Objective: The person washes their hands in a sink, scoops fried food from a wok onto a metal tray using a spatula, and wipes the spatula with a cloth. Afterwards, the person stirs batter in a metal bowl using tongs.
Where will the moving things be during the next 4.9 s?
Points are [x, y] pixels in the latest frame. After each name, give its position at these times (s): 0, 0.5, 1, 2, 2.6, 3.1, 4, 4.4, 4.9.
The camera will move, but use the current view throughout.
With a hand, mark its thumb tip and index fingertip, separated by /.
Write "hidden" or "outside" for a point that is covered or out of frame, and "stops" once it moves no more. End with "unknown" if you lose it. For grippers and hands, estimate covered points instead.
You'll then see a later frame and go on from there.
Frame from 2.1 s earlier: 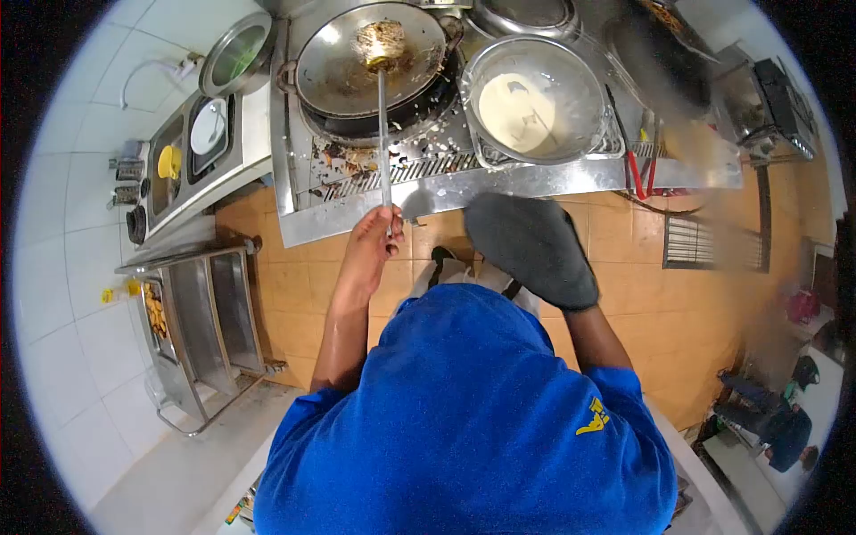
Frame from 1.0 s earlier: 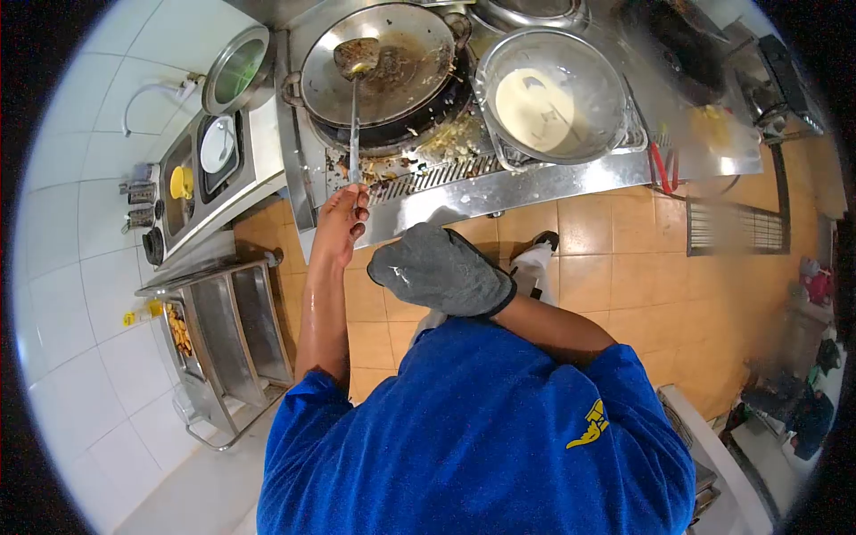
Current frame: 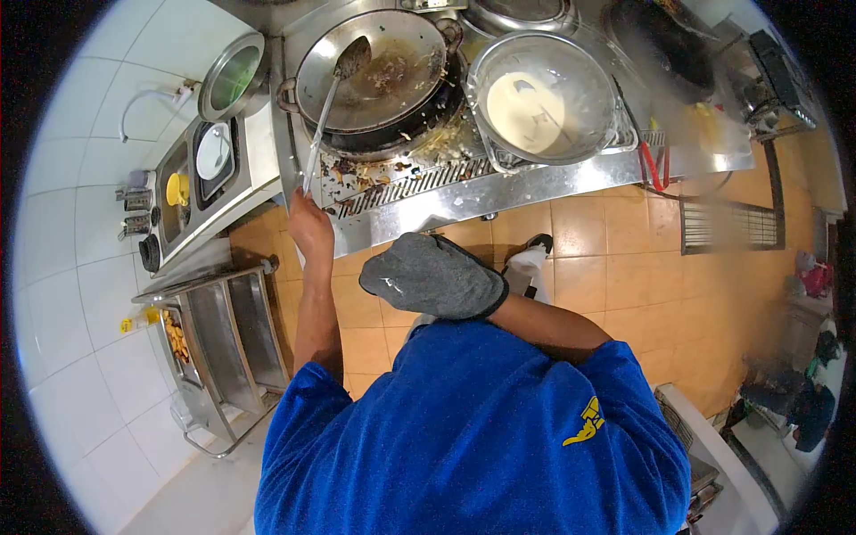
long metal wok spatula: [325, 114] [335, 138] [339, 136] [286, 174] [276, 179] [281, 188] [300, 195] [306, 226] [270, 232]
grey and yellow oven mitt: [432, 276] [407, 212] [357, 191] [358, 237] [369, 260] [403, 260] [384, 275] [384, 293] [376, 309]
left hand: [307, 198]/[303, 190] [330, 217]/[343, 217] [338, 248]/[351, 246] [293, 179]/[313, 175] [283, 173]/[294, 171] [336, 365]/[340, 359] [368, 278]/[361, 264] [352, 298]/[362, 284] [347, 311]/[359, 292]
right hand: [403, 294]/[382, 279] [372, 210]/[373, 204] [325, 177]/[317, 178] [334, 252]/[309, 227] [340, 266]/[346, 268] [368, 275]/[368, 277] [362, 289]/[343, 272] [355, 324]/[336, 306] [352, 337]/[334, 323]

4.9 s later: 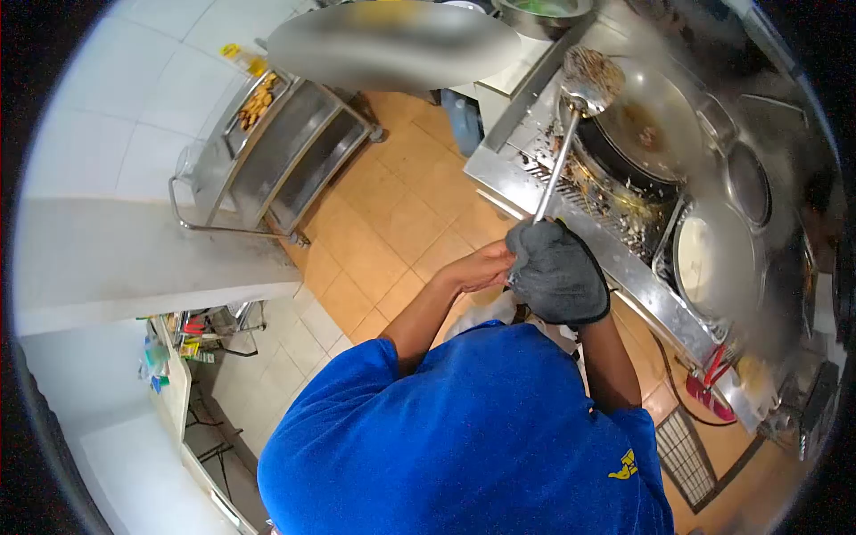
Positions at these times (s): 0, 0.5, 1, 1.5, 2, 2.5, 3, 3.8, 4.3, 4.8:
long metal wok spatula: [570, 138] [549, 142] [598, 153] [616, 160] [616, 138] [634, 107] [648, 117] [644, 105] [628, 129] [617, 105]
grey and yellow oven mitt: [556, 272] [561, 260] [567, 231] [567, 237] [577, 206] [587, 160] [601, 160] [587, 188] [573, 208] [571, 235]
left hand: [523, 247]/[538, 243] [526, 233]/[535, 236] [558, 239]/[559, 256] [564, 242]/[557, 254] [568, 225]/[570, 237] [592, 167]/[583, 166] [604, 164]/[594, 162] [581, 187]/[582, 194] [576, 212]/[569, 223] [564, 192]/[560, 205]
right hand: [525, 271]/[523, 245] [596, 265]/[573, 255] [584, 208]/[580, 189] [575, 204]/[564, 206] [593, 166]/[578, 169] [598, 144]/[586, 140] [612, 144]/[603, 135] [613, 161]/[592, 164] [595, 185]/[578, 179] [592, 267]/[585, 250]

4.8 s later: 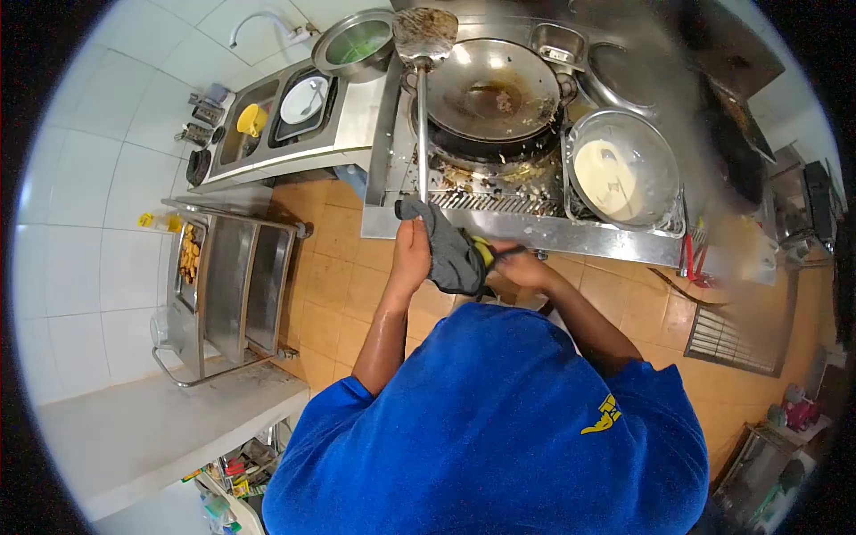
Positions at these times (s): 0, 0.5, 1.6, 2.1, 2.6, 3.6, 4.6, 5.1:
long metal wok spatula: [423, 114] [436, 107] [475, 88] [440, 110] [527, 91] [537, 101] [542, 102] [541, 89]
grey and yellow oven mitt: [449, 249] [434, 237] [443, 281] [456, 255] [405, 270] [388, 224] [390, 213] [389, 210]
left hand: [420, 219]/[427, 230] [405, 222]/[418, 224] [428, 266]/[437, 253] [431, 232]/[441, 221] [390, 254]/[410, 249] [365, 205]/[373, 209] [382, 207]/[377, 211] [384, 206]/[377, 211]
right hand: [492, 260]/[478, 249] [421, 190]/[414, 193] [466, 146]/[453, 139] [441, 186]/[427, 182] [546, 135]/[546, 137] [582, 124]/[584, 117] [587, 130]/[584, 121] [574, 120]/[576, 116]

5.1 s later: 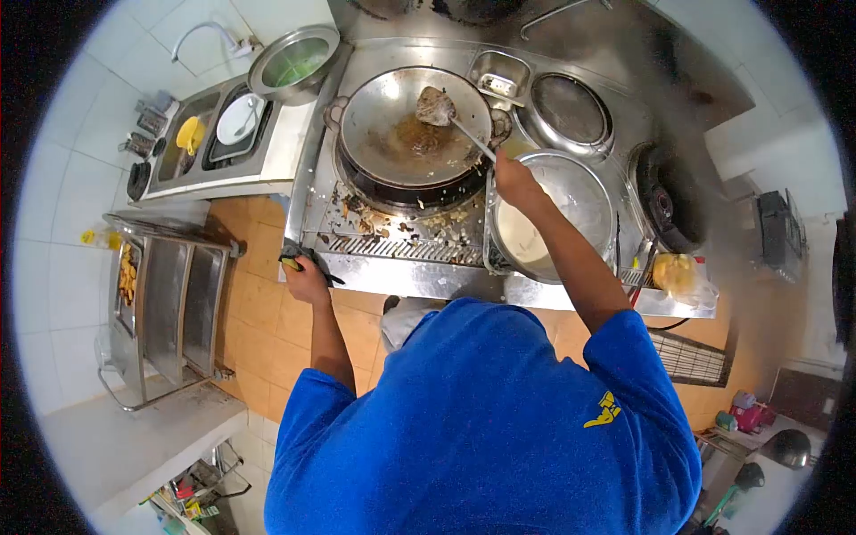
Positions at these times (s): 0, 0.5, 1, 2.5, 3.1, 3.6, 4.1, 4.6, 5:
long metal wok spatula: [467, 132] [465, 143] [437, 175] [412, 207] [478, 126] [447, 167] [436, 182] stops
right hand: [499, 168]/[502, 163] [499, 178]/[502, 171] [475, 214]/[478, 210] [487, 274]/[468, 236] [506, 170]/[506, 153] [483, 208]/[479, 189] [480, 238]/[473, 208] [483, 244]/[472, 210] [491, 249]/[477, 214]

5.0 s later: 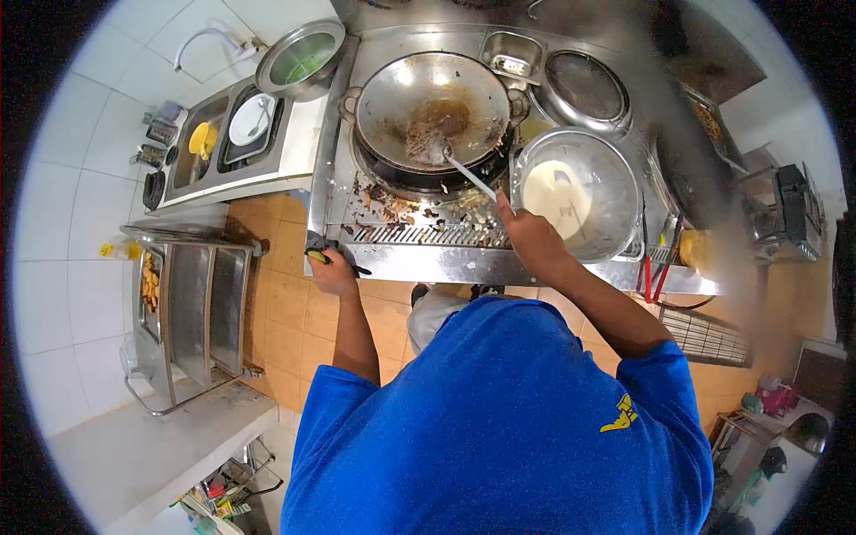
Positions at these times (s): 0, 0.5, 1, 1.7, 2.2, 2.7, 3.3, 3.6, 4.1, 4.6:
long metal wok spatula: [461, 169] [478, 111] [463, 123] [452, 164] [444, 170] [494, 101] [478, 141] [467, 158] [470, 163] [446, 176]
right hand: [519, 230]/[503, 195] [523, 166]/[515, 138] [491, 156]/[492, 146] [496, 207]/[487, 182] [499, 222]/[487, 192] [530, 142]/[522, 123] [534, 177]/[520, 154] [529, 205]/[509, 176] [527, 215]/[512, 182] [523, 227]/[501, 194]

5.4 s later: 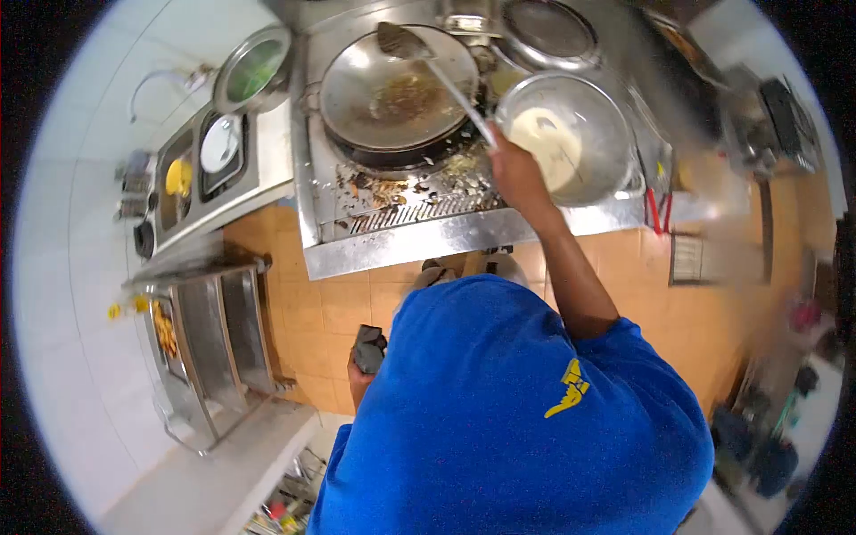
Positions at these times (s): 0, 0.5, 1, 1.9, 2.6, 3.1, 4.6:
long metal wok spatula: [445, 80] [358, 170] [267, 171] [400, 141] [338, 159] [300, 234] [301, 304]
grey and yellow oven mitt: [369, 349] [269, 303] [328, 260] [275, 161] stops
red-handled metal tongs: [655, 187] [655, 187] [655, 187] [655, 187] [655, 187] [676, 193] [602, 145]
left hand: [357, 343]/[366, 340] [243, 321]/[254, 300] [300, 276]/[293, 254] [308, 196]/[308, 193] [374, 253]/[382, 262] [353, 283]/[367, 287] [367, 312]/[380, 307]
right hand: [497, 152]/[492, 126] [388, 219]/[384, 215] [284, 232]/[284, 222] [406, 214]/[405, 213] [570, 183]/[571, 165] [673, 221]/[692, 210] [646, 140]/[626, 123]

